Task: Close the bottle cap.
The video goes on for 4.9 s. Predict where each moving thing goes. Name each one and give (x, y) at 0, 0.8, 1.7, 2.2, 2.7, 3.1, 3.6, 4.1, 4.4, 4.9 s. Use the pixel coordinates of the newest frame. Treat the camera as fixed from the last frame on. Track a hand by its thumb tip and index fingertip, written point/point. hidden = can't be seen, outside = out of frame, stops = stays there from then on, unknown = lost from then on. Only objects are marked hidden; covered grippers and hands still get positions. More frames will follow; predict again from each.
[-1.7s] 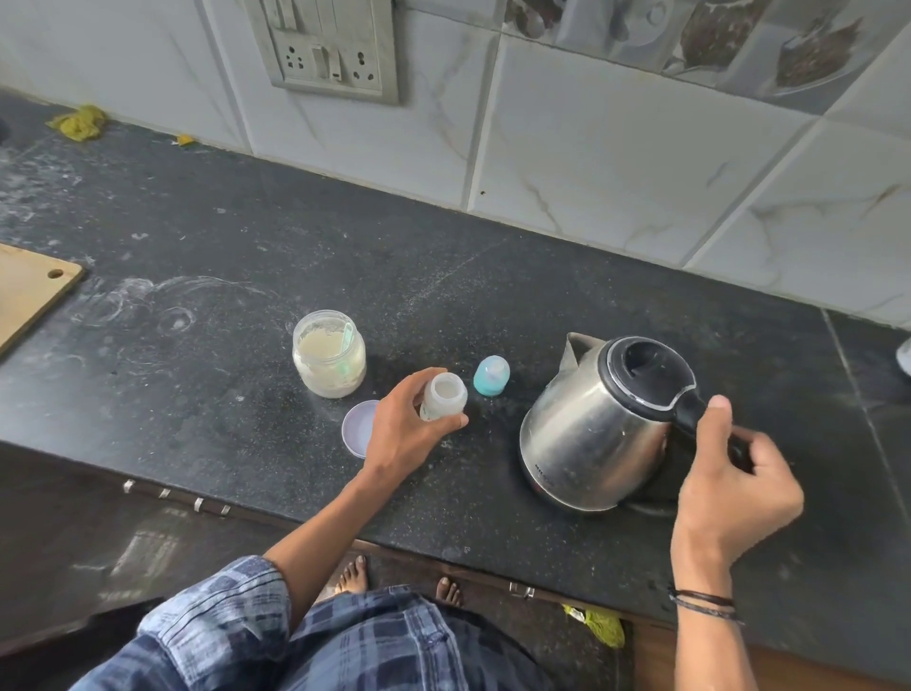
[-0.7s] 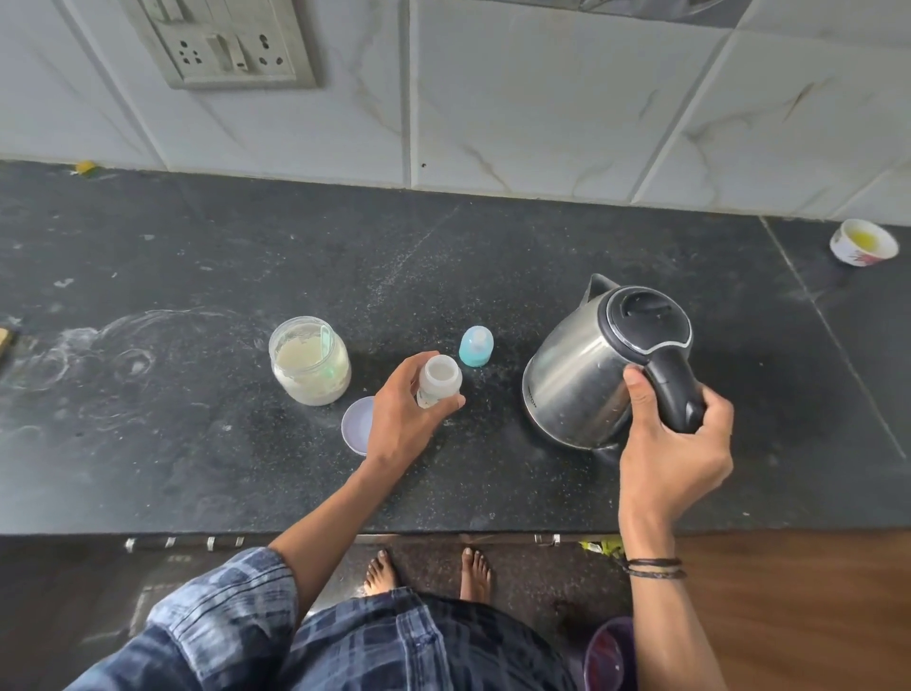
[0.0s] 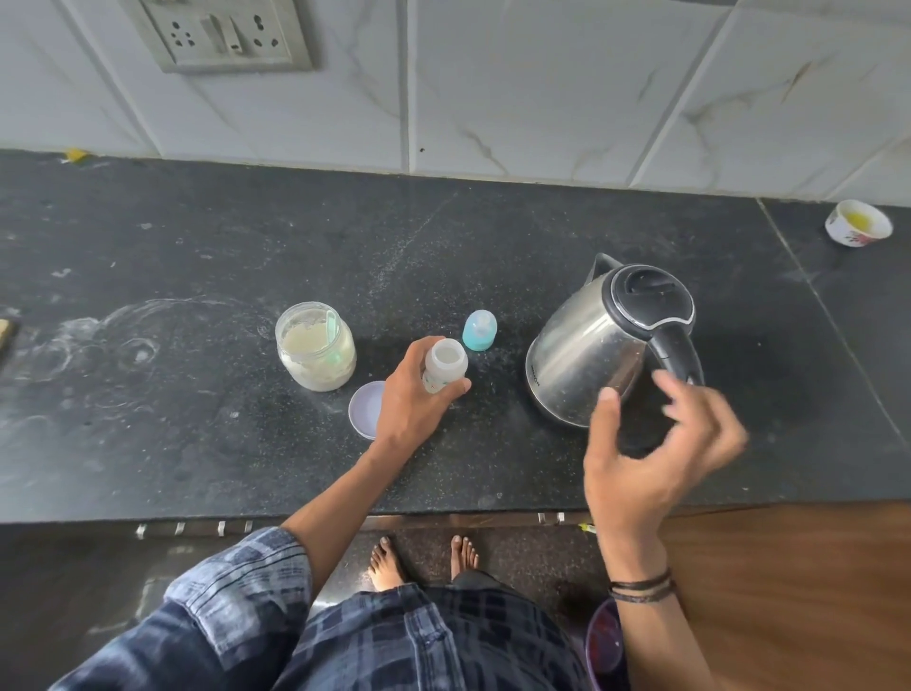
teal bottle cap with clear cover: (480, 331) (470, 338) (450, 347) stops
right hand: (613, 389)/(658, 374) (484, 345)/(465, 321) (449, 362)/(441, 322) (423, 356)/(456, 330) (430, 368)/(446, 325) (442, 372)/(442, 316) (438, 363)/(443, 315) (432, 358)/(449, 312) (435, 361)/(449, 319) (444, 369)/(446, 308)

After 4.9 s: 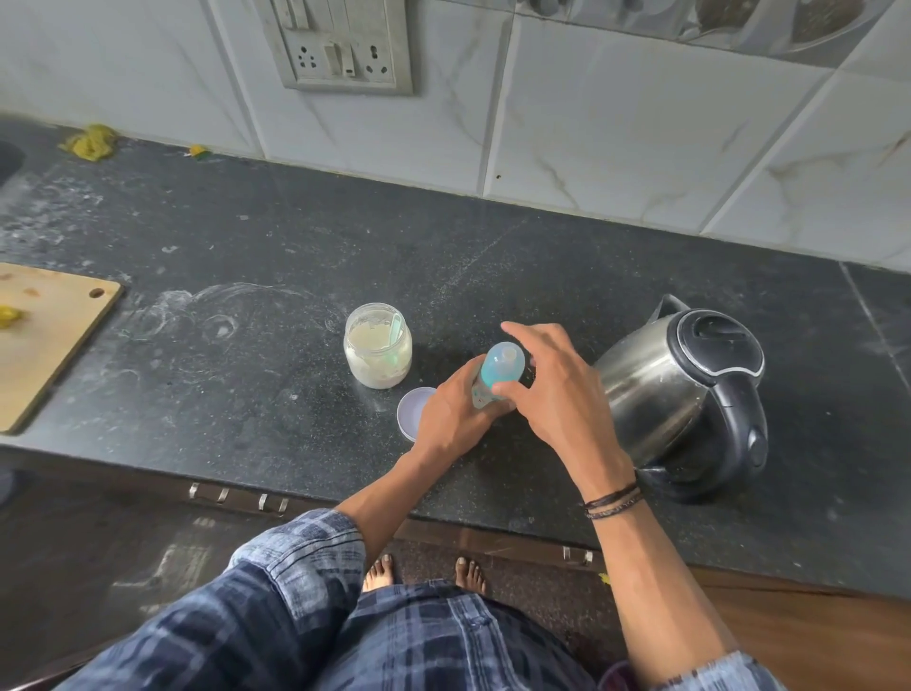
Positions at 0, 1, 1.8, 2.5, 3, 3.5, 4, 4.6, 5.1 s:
left hand: (515, 396)/(499, 366) (505, 395)/(499, 367) (502, 392)/(497, 364) (505, 394)/(494, 362) (503, 392)/(494, 361) (503, 393)/(495, 363) (498, 390)/(495, 362) (499, 393)/(494, 361) (492, 395)/(490, 363)
right hand: (497, 384)/(507, 326) (484, 395)/(509, 324) (490, 389)/(508, 328) (492, 392)/(502, 334) (492, 393)/(501, 333) (489, 397)/(498, 332) (480, 393)/(506, 342) (488, 395)/(505, 335) (482, 390)/(510, 339)

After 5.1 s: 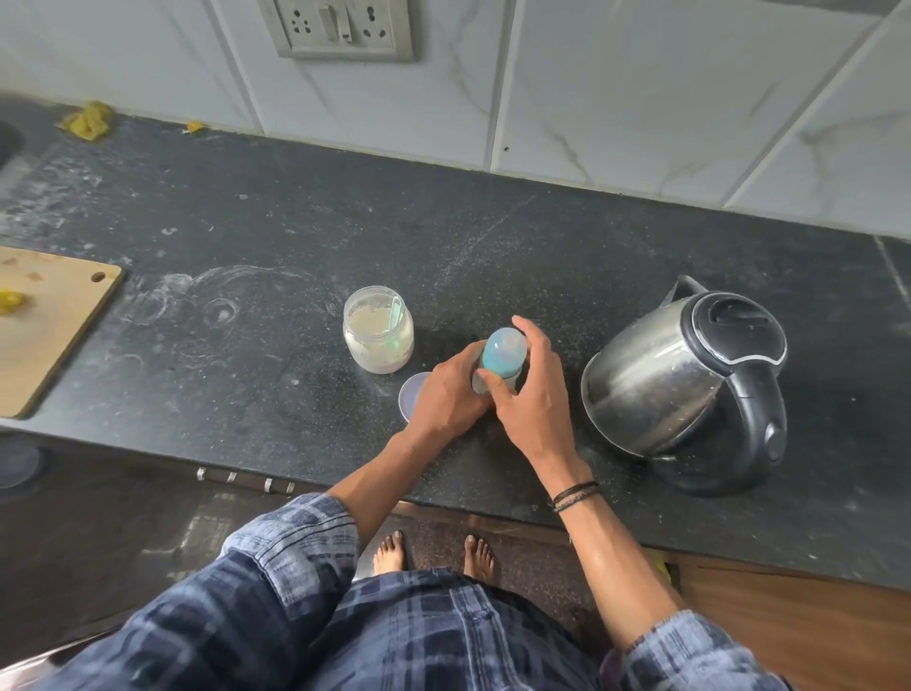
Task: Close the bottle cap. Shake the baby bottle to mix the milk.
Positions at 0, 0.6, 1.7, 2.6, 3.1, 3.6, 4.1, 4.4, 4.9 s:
clear baby bottle: (490, 376) (491, 373) (555, 274) (553, 269) (587, 256) (643, 229) (661, 225) (658, 226) (643, 231)
teal bottle cap with clear cover: (504, 352) (497, 335) (646, 248) (641, 213) (698, 221) (767, 233) (786, 231) (781, 236) (765, 221)
left hand: (496, 381)/(495, 347) (447, 406)/(443, 375) (466, 418)/(449, 366) (470, 431)/(450, 365) (469, 431)/(447, 362) stops
right hand: (485, 376)/(514, 324) (473, 371)/(492, 296) (557, 250)/(671, 213) (592, 214)/(687, 187) (632, 202)/(718, 201) (680, 187)/(762, 203) (700, 186)/(781, 206) (695, 188)/(773, 212) (683, 190)/(762, 203)

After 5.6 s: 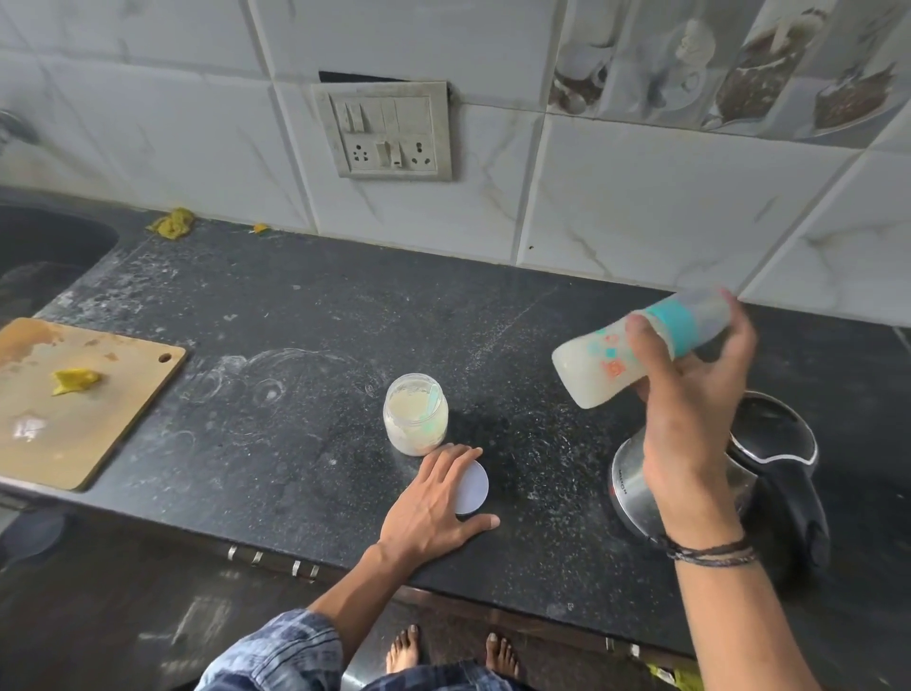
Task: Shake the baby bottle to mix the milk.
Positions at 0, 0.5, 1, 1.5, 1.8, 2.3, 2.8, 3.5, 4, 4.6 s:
clear baby bottle: (606, 360) (634, 339) (663, 335) (608, 363) (611, 365) (669, 342) (663, 348) (628, 353) (667, 347) (682, 349)
teal bottle cap with clear cover: (688, 319) (742, 331) (773, 338) (698, 328) (701, 328) (785, 343) (769, 354) (730, 335) (777, 349) (801, 353)
right hand: (651, 314)/(726, 301) (664, 307)/(743, 307) (695, 307)/(769, 319) (644, 321)/(724, 307) (647, 322)/(728, 305) (704, 312)/(780, 323) (690, 322)/(766, 335) (663, 321)/(746, 317) (700, 318)/(771, 327) (720, 321)/(799, 333)

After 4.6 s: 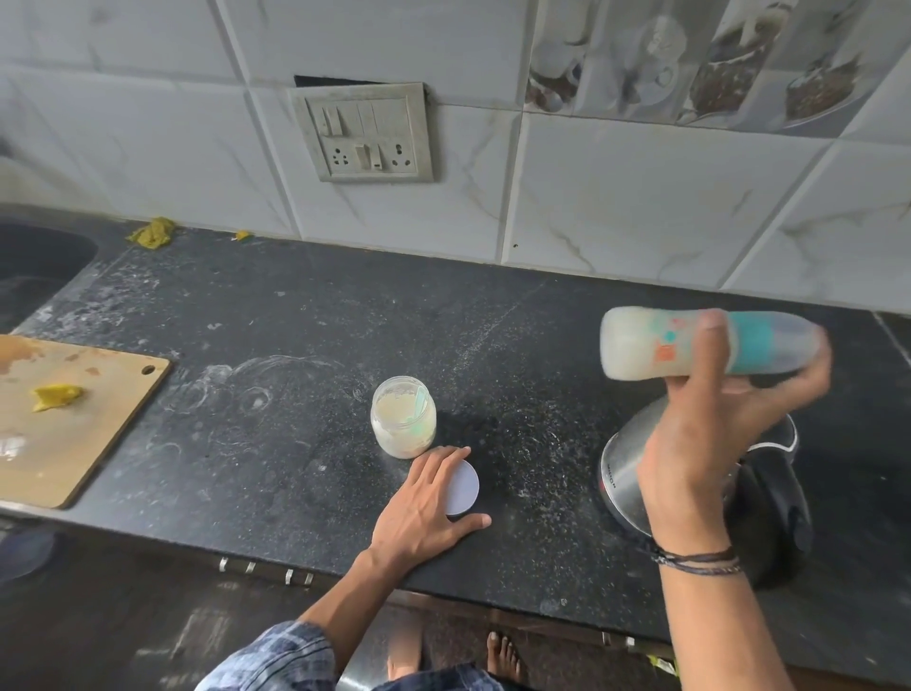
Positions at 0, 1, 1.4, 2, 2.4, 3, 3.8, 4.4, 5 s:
clear baby bottle: (660, 343) (649, 346) (596, 365) (583, 368) (665, 332) (661, 338) (522, 449) (513, 453) (520, 408)
teal bottle cap with clear cover: (774, 343) (760, 343) (679, 320) (663, 321) (791, 323) (793, 324) (531, 413) (523, 429) (576, 369)
right hand: (694, 314)/(773, 324) (681, 316)/(765, 320) (627, 328)/(730, 297) (608, 326)/(714, 291) (698, 301)/(816, 299) (686, 308)/(819, 296) (500, 442)/(536, 382) (483, 469)/(542, 396) (504, 402)/(602, 336)

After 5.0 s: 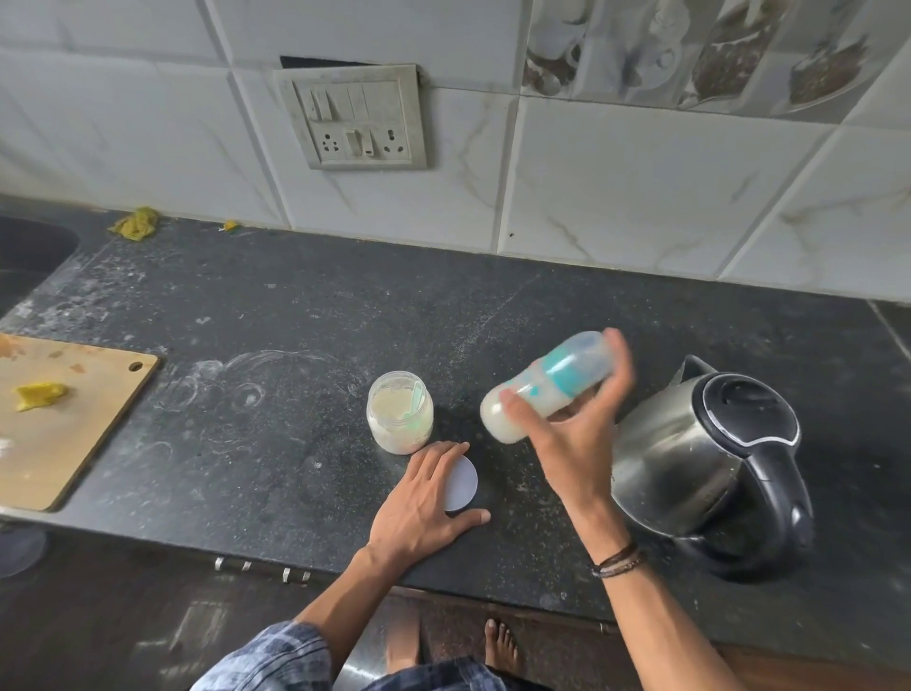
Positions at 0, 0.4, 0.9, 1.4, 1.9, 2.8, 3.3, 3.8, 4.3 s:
clear baby bottle: (521, 403) (586, 365) (604, 366) (681, 333) (597, 366) (616, 346) (686, 317) (598, 351) (679, 326)
teal bottle cap with clear cover: (578, 363) (674, 314) (695, 323) (818, 331) (678, 314) (708, 300) (809, 309) (682, 310) (801, 325)
right hand: (505, 397)/(605, 330) (573, 357)/(721, 287) (598, 347)/(732, 302) (667, 318)/(832, 322) (593, 345)/(711, 290) (622, 322)/(753, 279) (685, 293)/(817, 301) (609, 324)/(728, 295) (673, 306)/(799, 312)

